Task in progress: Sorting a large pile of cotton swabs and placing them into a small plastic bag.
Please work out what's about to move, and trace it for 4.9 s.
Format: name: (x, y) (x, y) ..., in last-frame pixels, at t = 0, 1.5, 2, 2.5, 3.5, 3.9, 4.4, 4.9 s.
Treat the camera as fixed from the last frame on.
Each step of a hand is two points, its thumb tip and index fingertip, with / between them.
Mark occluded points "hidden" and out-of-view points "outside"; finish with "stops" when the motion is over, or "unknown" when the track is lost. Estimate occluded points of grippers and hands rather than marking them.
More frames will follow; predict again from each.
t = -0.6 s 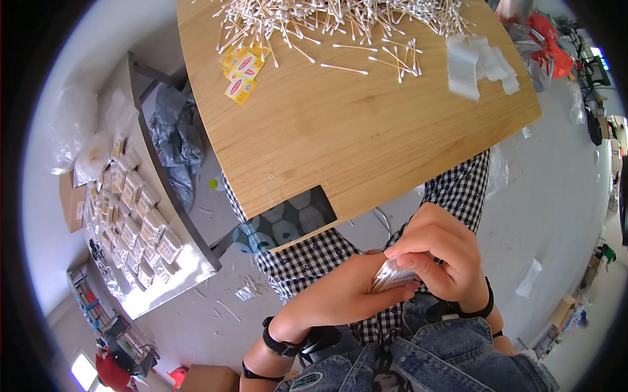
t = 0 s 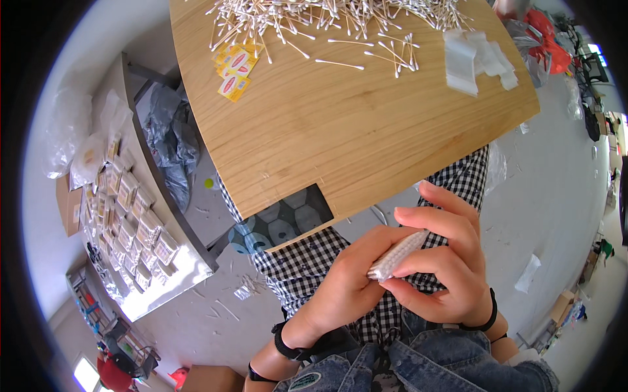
small clear plastic bag of cotton swabs: (396, 256) (388, 257) (388, 257) (393, 241) (385, 254) (387, 248) (393, 254) (371, 236)
left hand: (397, 273)/(416, 233) (391, 273)/(412, 244) (392, 272)/(412, 245) (390, 264)/(409, 231) (388, 266)/(406, 238) (389, 264)/(405, 238) (389, 272)/(406, 247) (391, 248)/(396, 215)
right hand: (390, 272)/(407, 266) (392, 269)/(409, 267) (400, 266)/(400, 259) (397, 260)/(408, 255) (399, 262)/(408, 261) (400, 259)/(406, 259) (395, 265)/(397, 251) (388, 241)/(387, 218)

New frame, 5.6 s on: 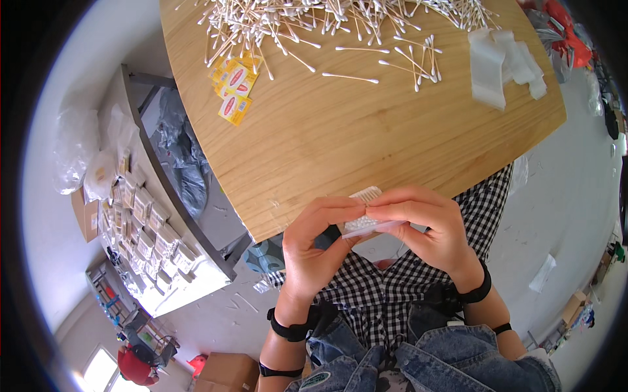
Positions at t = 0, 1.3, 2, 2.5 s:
small clear plastic bag of cotton swabs: (365, 213) (373, 209) (372, 206) (373, 197)
left hand: (363, 235)/(360, 210) (367, 220)/(363, 206) (351, 213)/(358, 199) (361, 213)/(364, 202)
right hand: (383, 224)/(373, 209) (383, 213)/(382, 201) (391, 202)/(381, 189) (399, 203)/(392, 198)

